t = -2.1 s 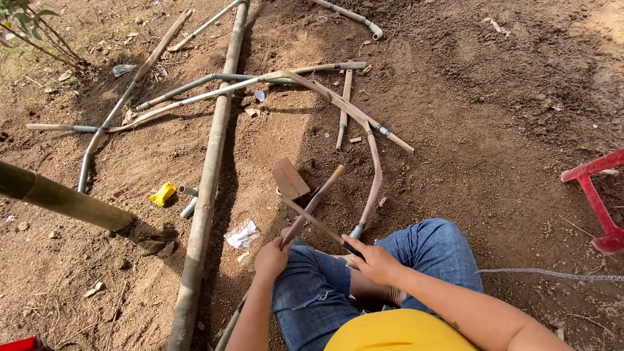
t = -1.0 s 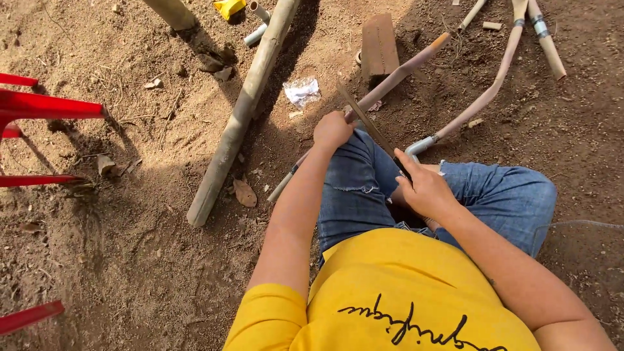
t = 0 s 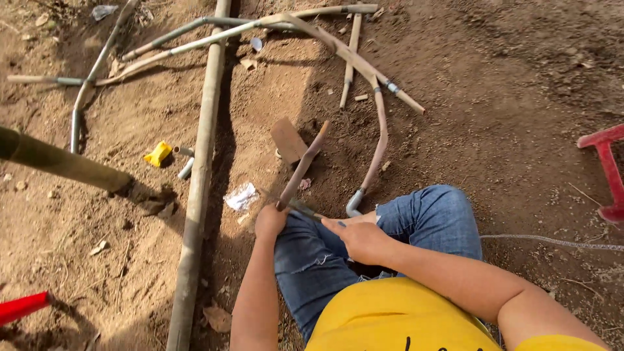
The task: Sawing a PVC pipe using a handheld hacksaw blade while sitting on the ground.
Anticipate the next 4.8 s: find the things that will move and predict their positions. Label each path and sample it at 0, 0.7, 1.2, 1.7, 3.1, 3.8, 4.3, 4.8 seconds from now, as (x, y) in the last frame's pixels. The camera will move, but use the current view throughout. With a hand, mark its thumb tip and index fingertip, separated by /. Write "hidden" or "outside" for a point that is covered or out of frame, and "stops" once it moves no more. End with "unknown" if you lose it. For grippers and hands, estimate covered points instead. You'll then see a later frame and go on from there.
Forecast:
hacksaw blade: (306, 213) (306, 211) (311, 214) (306, 212) (292, 208) (311, 215) (312, 214) (295, 203)
left hand: (288, 210)/(279, 211) (294, 213)/(286, 214) (291, 209)/(286, 217) (291, 212)/(284, 215) (287, 212)/(281, 216) (294, 217)/(284, 216) (296, 211)/(290, 216) (295, 208)/(289, 214)

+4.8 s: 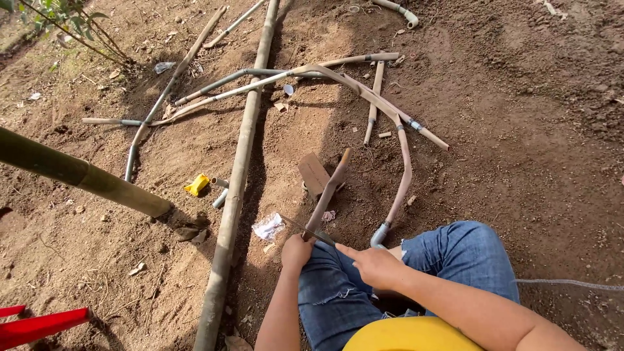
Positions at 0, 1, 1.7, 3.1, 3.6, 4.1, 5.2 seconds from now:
hacksaw blade: (313, 233) (314, 232) (328, 240) (306, 234) stops
left hand: (314, 238)/(308, 244) (315, 241)/(308, 247) (303, 229)/(313, 240) (316, 233)/(313, 250) stops
right hand: (357, 264)/(339, 243) (357, 259)/(339, 240) (361, 265)/(352, 239) (421, 111)/(409, 102) unknown

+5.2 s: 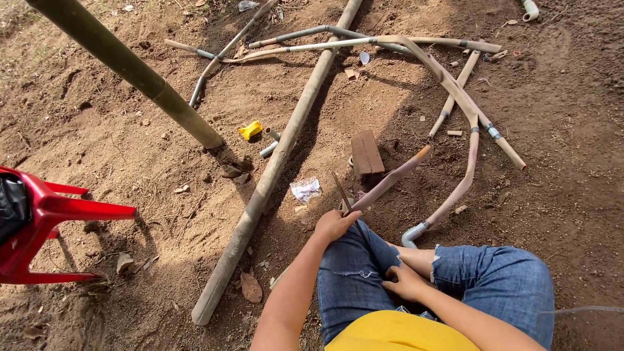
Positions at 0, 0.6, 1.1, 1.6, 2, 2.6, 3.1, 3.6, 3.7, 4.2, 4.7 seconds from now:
hacksaw blade: (351, 211) (363, 224) (363, 221) (370, 220) (374, 217) (373, 227) (367, 220) (366, 218) (366, 218) (362, 214) (360, 211)
left hand: (360, 214)/(348, 226) (353, 201)/(361, 221) (348, 200)/(356, 218) (352, 221)/(345, 215) (347, 218)/(343, 220) (353, 214)/(347, 217) (351, 214)/(347, 216) stops
right hand: (383, 285)/(388, 279) (380, 285)/(379, 263) (391, 270)/(394, 237) (398, 258)/(394, 238) (405, 264)/(400, 244) (412, 272)/(397, 247) (400, 255)/(385, 233) (396, 254)/(384, 232) (398, 257)/(385, 234) (389, 248)/(377, 226) (389, 247)/(378, 225)

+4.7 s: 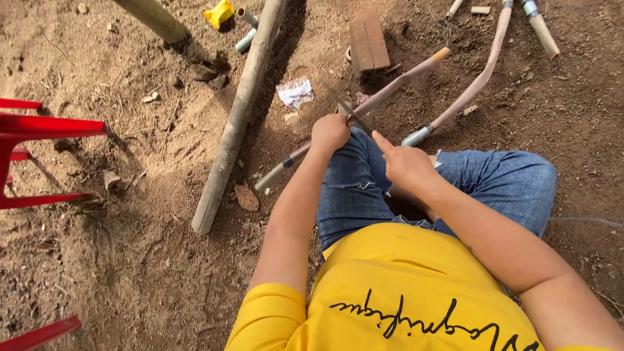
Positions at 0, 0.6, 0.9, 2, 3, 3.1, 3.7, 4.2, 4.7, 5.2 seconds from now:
pinkish PVC pipe with orange tip: (355, 115) (347, 119) (342, 116) (349, 121) (349, 119) (347, 116) (344, 118) (355, 109) (355, 113) (351, 112)
hacksaw blade: (356, 118) (356, 126) (362, 131) (366, 137) (364, 133) (369, 137) (368, 138) (377, 141) (373, 136) (369, 132)
left hand: (343, 127)/(343, 129) (339, 130)/(335, 133) (337, 128)/(335, 128) (344, 132)/(340, 135) (342, 128)/(340, 129) (342, 129)/(341, 129) (343, 124)/(338, 127) (344, 109)/(342, 122) stops
right hand: (389, 157)/(377, 133) (384, 158)/(370, 136) (391, 167)/(376, 144) (393, 174)/(381, 151) (391, 166)/(378, 142) (400, 176)/(386, 151) (403, 170)/(391, 141) (396, 177)/(396, 160) (415, 184)/(401, 156) (409, 180)/(396, 152)

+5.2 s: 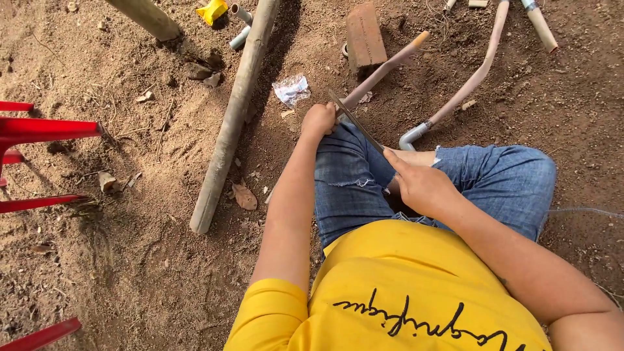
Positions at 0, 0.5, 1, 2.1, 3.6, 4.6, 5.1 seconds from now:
pinkish PVC pipe with orange tip: (342, 107) (341, 103) (329, 118) (334, 111) (348, 115) stops
hacksaw blade: (360, 128) (357, 123) (352, 131) (359, 138) (366, 139) (364, 139) (363, 134)
left hand: (335, 106)/(334, 123) (330, 100)/(328, 115) (323, 119)/(318, 125) (325, 115)/(321, 124) (349, 128)/(338, 131) stops
right hand: (401, 176)/(387, 148) (395, 167)/(381, 140) (381, 170)/(367, 144) (385, 176)/(374, 152) (392, 180)/(384, 151) stops

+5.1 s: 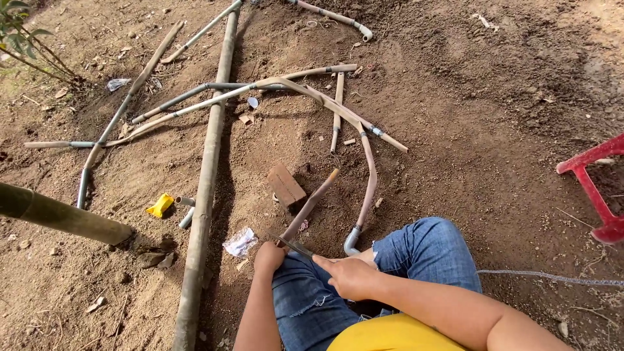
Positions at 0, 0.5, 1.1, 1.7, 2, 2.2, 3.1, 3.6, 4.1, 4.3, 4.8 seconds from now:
pinkish PVC pipe with orange tip: (286, 238) (291, 244) (289, 241) (288, 242) (287, 242) (292, 242) (268, 181) (276, 185) (291, 182) (294, 186) (286, 183)
hacksaw blade: (298, 250) (296, 250) (303, 253) (300, 252) (306, 255) (312, 258) (284, 195) (285, 195) (295, 183) (296, 186) (295, 192)
left hand: (288, 249)/(283, 256) (295, 251)/(289, 256) (292, 249)/(290, 254) (287, 252)/(285, 257) (289, 253)/(285, 257) (288, 249)/(289, 251) (245, 177)/(252, 195) (254, 179)/(258, 194) (277, 189)/(286, 194) (275, 185)/(283, 203) (269, 183)/(272, 201)
right hand: (333, 282)/(318, 256) (333, 281)/(318, 256) (340, 281)/(322, 255) (335, 285)/(317, 258) (345, 290)/(328, 266) (344, 279)/(330, 263) (351, 254)/(336, 234) (351, 253)/(334, 234) (357, 239)/(343, 223) (354, 246)/(339, 230) (357, 255)/(342, 236)

